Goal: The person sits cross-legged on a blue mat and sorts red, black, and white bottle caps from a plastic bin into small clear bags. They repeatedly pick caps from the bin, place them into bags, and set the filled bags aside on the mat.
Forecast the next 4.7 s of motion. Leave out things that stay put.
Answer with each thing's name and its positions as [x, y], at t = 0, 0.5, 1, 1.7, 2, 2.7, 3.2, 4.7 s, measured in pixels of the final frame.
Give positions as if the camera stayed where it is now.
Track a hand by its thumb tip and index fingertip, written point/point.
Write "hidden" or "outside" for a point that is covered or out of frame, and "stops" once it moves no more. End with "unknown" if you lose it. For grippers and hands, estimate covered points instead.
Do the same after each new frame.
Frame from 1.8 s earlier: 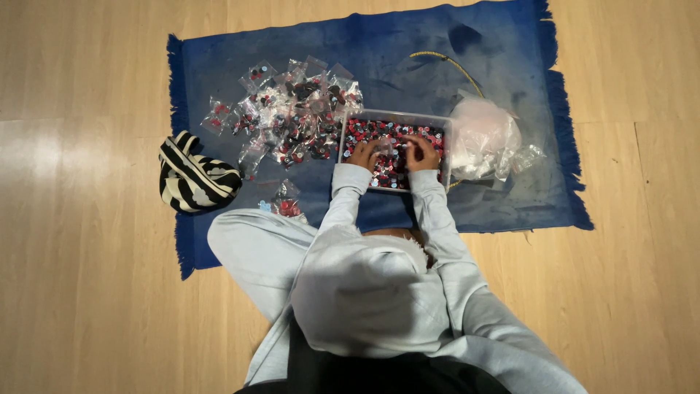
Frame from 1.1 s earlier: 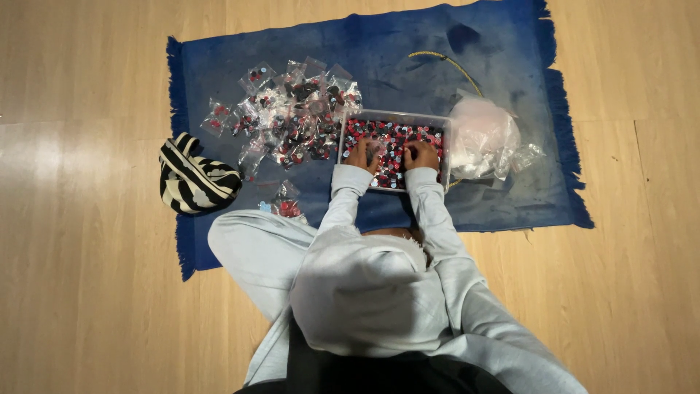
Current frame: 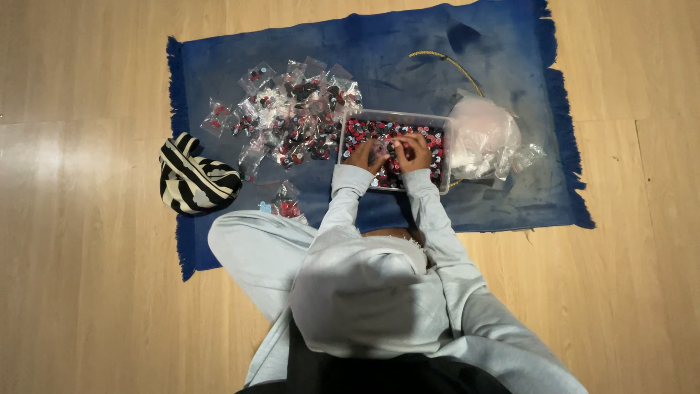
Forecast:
small clear plastic bag: [382, 150] [370, 147] [376, 149] [376, 147] [365, 144] [364, 147] [369, 147] [373, 148]
left hand: [388, 157]/[377, 140] [385, 151]/[366, 139] [388, 157]/[372, 141] [385, 154]/[371, 138] [376, 146]/[361, 132] [376, 149]/[357, 133] [380, 154]/[365, 142] [380, 153]/[367, 139]
right hand: [396, 142]/[395, 138] [383, 162]/[389, 138] [401, 153]/[405, 151] [386, 141]/[385, 135] [370, 142]/[368, 126] [379, 163]/[380, 160] [384, 158]/[390, 154] [397, 156]/[401, 142]

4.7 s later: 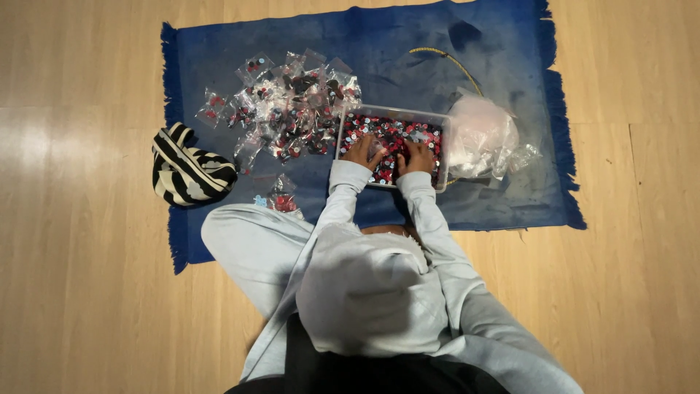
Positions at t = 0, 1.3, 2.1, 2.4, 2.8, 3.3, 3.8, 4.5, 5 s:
small clear plastic bag: [378, 147] [376, 148] [375, 149] [380, 150] [379, 152] [382, 156] [381, 159] [301, 117] hidden
left hand: [385, 152]/[372, 137] [386, 152]/[372, 136] [386, 154]/[373, 138] [386, 156]/[374, 138] [385, 163]/[379, 143] [381, 149]/[381, 147] [381, 151]/[380, 150] [314, 117]/[288, 111] [365, 156]/[361, 138]
right hand: [400, 155]/[405, 141] [399, 151]/[407, 137] [406, 145]/[404, 142] [390, 146]/[396, 143] [379, 154]/[384, 144] [384, 151]/[385, 149] [385, 151]/[384, 149] [499, 154]/[491, 153] [462, 148]/[474, 153]

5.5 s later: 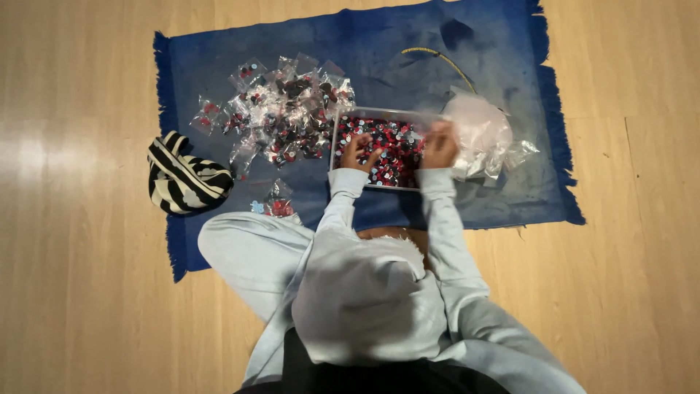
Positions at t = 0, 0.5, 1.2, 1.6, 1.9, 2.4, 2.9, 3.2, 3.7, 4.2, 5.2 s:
small clear plastic bag: [430, 134] [371, 156] [375, 155] stops
left hand: [382, 151]/[368, 133] [375, 148]/[366, 143] [385, 164]/[373, 137] [381, 159]/[373, 133] [381, 163]/[381, 138] [380, 159]/[381, 142] [383, 159]/[373, 134] [383, 160]/[373, 137] [382, 161]/[374, 140] stops
right hand: [436, 127]/[431, 130] [377, 151]/[378, 146] [382, 150]/[387, 149] [381, 150]/[385, 136] [385, 151]/[377, 150] [376, 151]/[379, 145] [381, 165]/[387, 161] [386, 162]/[388, 164] [384, 164]/[390, 160] [387, 160]/[387, 158] [384, 166]/[387, 159]

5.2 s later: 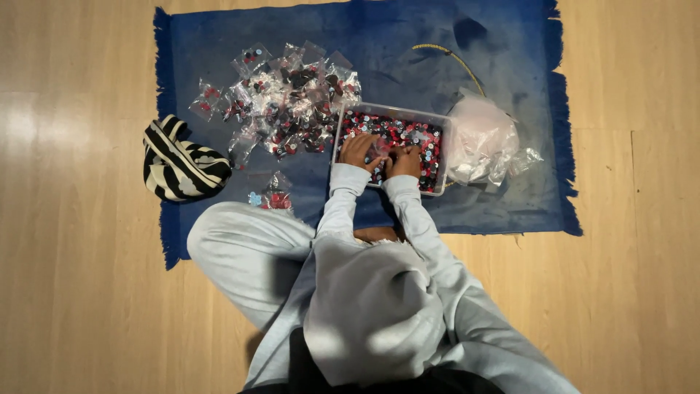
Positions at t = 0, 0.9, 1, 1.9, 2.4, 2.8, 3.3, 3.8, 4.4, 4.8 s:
right hand: [388, 160]/[390, 152] [393, 145]/[396, 144] [392, 142]/[397, 141] [386, 159]/[390, 151] [387, 159]/[391, 151] [391, 147]/[394, 146] [400, 145]/[400, 138] [381, 163]/[385, 154] [386, 146]/[386, 140] [399, 154]/[404, 143]

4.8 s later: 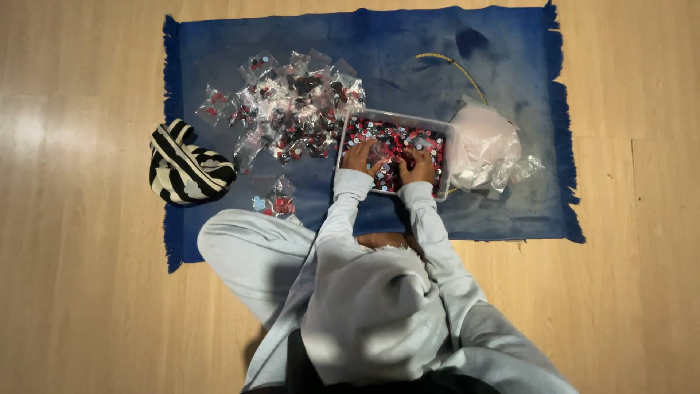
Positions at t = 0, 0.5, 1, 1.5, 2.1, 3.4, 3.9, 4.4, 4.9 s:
right hand: [400, 159]/[405, 149] [400, 162]/[402, 159] [397, 161]/[399, 156] [392, 158]/[386, 142] [438, 166]/[426, 155] [398, 159]/[402, 154] [393, 153]/[396, 142] [395, 171]/[398, 163] [408, 157]/[410, 155]

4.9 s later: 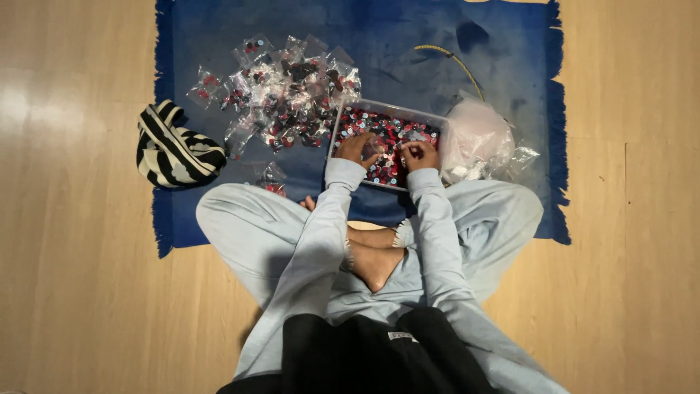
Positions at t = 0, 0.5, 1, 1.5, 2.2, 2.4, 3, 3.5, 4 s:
small clear plastic bag: [374, 148] [359, 139] [364, 142] [368, 141] [368, 140] [368, 140] [374, 149] stops
left hand: [378, 156]/[374, 134] [367, 136]/[356, 123] [375, 146]/[362, 128] [374, 148]/[366, 128] [374, 146]/[365, 127] [374, 146]/[364, 127] [378, 157]/[374, 135] stops
right hand: [401, 146]/[404, 143] [364, 166]/[368, 155] [395, 143]/[398, 139] [396, 138]/[397, 132] [385, 141]/[387, 136] [388, 140]/[390, 133] [383, 145]/[388, 129] [393, 148]/[401, 133] [384, 160]/[386, 157]

